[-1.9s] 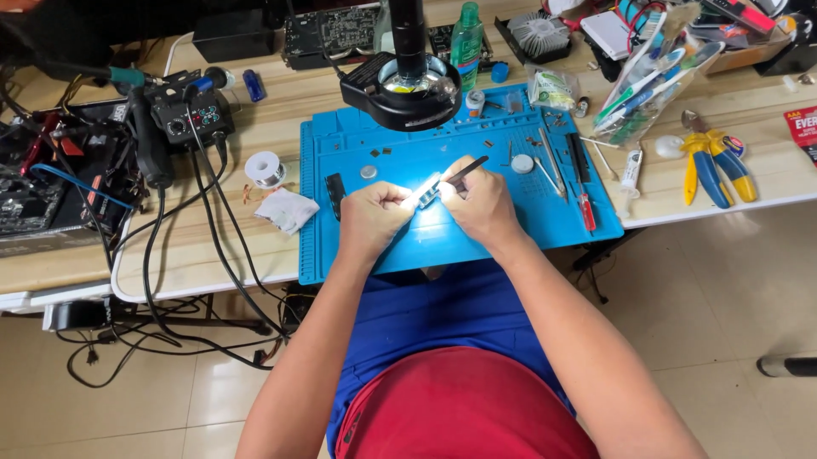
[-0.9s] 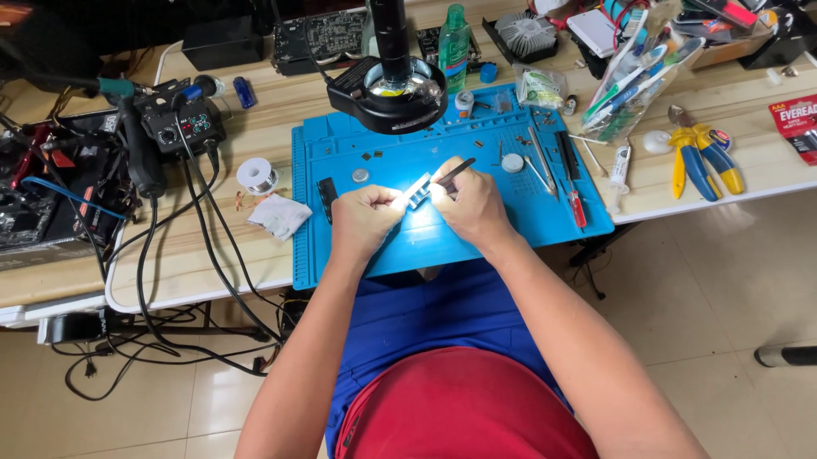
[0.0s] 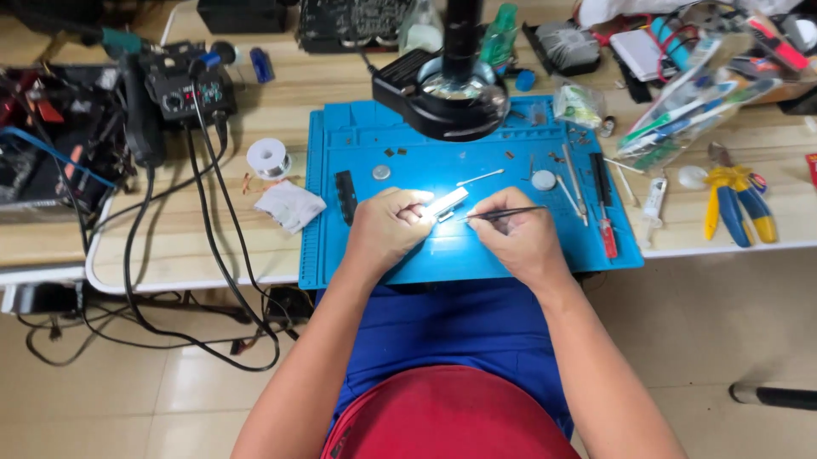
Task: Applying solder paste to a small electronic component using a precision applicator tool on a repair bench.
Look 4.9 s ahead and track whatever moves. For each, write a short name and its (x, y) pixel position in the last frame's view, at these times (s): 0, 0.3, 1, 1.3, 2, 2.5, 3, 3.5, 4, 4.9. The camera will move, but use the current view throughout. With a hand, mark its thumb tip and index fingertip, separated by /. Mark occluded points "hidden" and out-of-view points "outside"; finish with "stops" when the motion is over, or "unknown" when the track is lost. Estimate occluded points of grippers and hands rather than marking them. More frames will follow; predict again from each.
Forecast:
thin black precision tool: (506, 213) (508, 223) (509, 207) (498, 190) (491, 194) (497, 197) (490, 194) (483, 200) (484, 200) (520, 167)
left hand: (427, 215)/(429, 202) (424, 217)/(430, 205) (434, 227)/(435, 214) (438, 231)/(436, 216) (433, 227)/(427, 216) (428, 215)/(425, 204) (428, 209)/(429, 204) (428, 208)/(427, 203) (425, 209)/(426, 203) (416, 196)/(430, 204)
right hand: (479, 222)/(480, 210) (469, 213)/(473, 209) (475, 201)/(479, 196) (473, 197)/(473, 190) (472, 206)/(473, 196) (476, 199)/(478, 192) (476, 210)/(473, 201) (473, 214)/(471, 206) (473, 211)/(472, 204) (460, 210)/(456, 190)

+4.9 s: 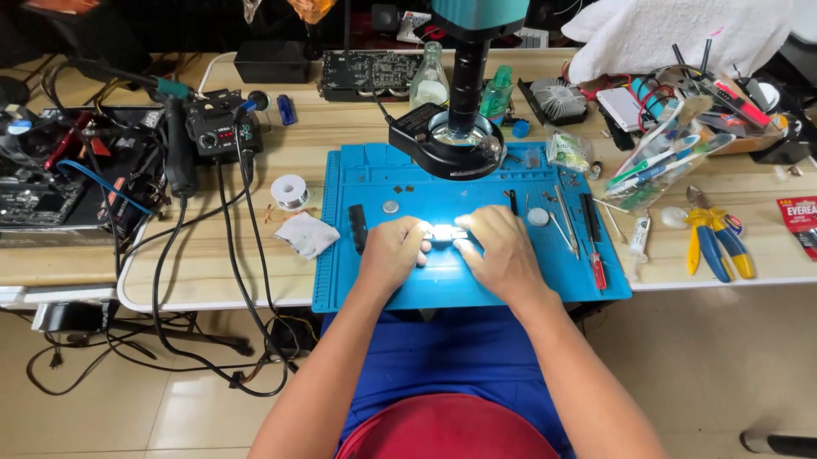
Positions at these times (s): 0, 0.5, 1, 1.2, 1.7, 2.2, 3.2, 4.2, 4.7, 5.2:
left hand: (421, 228)/(433, 235) (420, 230)/(426, 222) (432, 143)/(403, 106) (477, 126)/(426, 78) (484, 126)/(447, 87) (480, 124)/(448, 94) stops
right hand: (460, 242)/(456, 224) (465, 241)/(464, 240) (473, 244)/(472, 247) stops

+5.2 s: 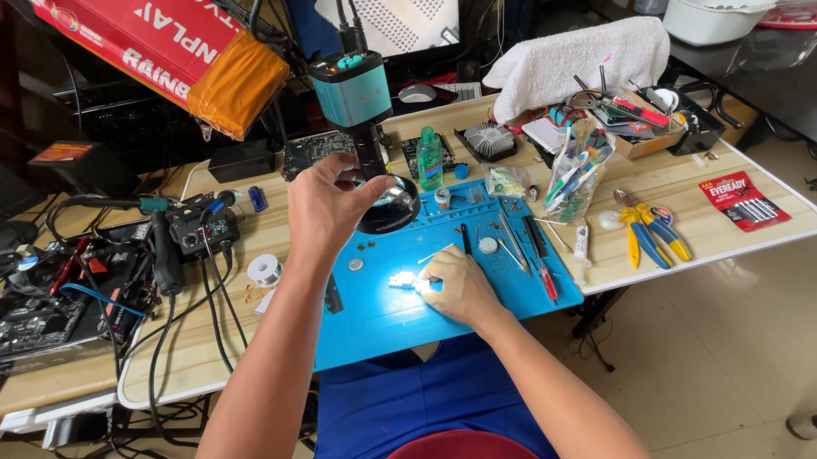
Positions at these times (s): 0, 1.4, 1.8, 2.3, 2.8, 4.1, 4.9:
left hand: (386, 182)/(362, 168) (386, 182)/(363, 166) (387, 183)/(364, 167) (369, 193)/(340, 174) (390, 302)/(373, 267) (395, 289)/(395, 280) (397, 291)/(398, 284)

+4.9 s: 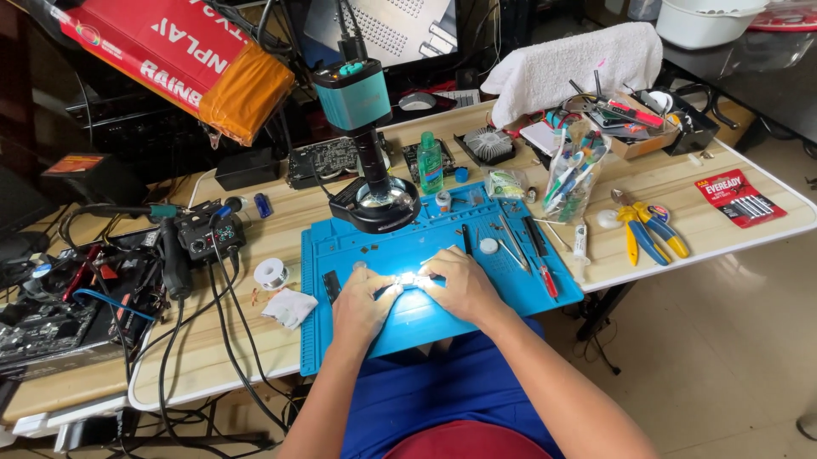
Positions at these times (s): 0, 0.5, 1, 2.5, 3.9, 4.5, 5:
right hand: (427, 282)/(425, 282) (428, 282)/(427, 283) (428, 281)/(426, 282) (426, 274)/(422, 270) (361, 187)/(368, 161) (368, 184)/(369, 158) (368, 182)/(371, 156)

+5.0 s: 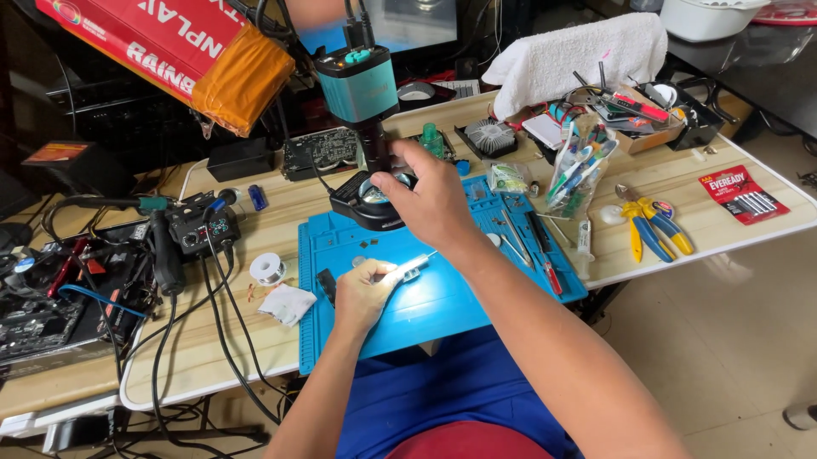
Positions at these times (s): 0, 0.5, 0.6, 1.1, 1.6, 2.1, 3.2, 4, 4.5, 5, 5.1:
thin black precision tool: (467, 237) (467, 237) (467, 237) (467, 237) (467, 237) (467, 237) (468, 261) (450, 250) (435, 249) (429, 267) (428, 267)
right hand: (374, 174)/(377, 146) (378, 175)/(380, 149) (375, 174)/(377, 147) (375, 175)/(380, 151) (433, 180)/(439, 162) (465, 265)/(477, 256) (454, 272)/(448, 266) (435, 269)/(428, 260) (421, 266)/(418, 260) (422, 276)/(421, 275) (422, 277)/(420, 276)

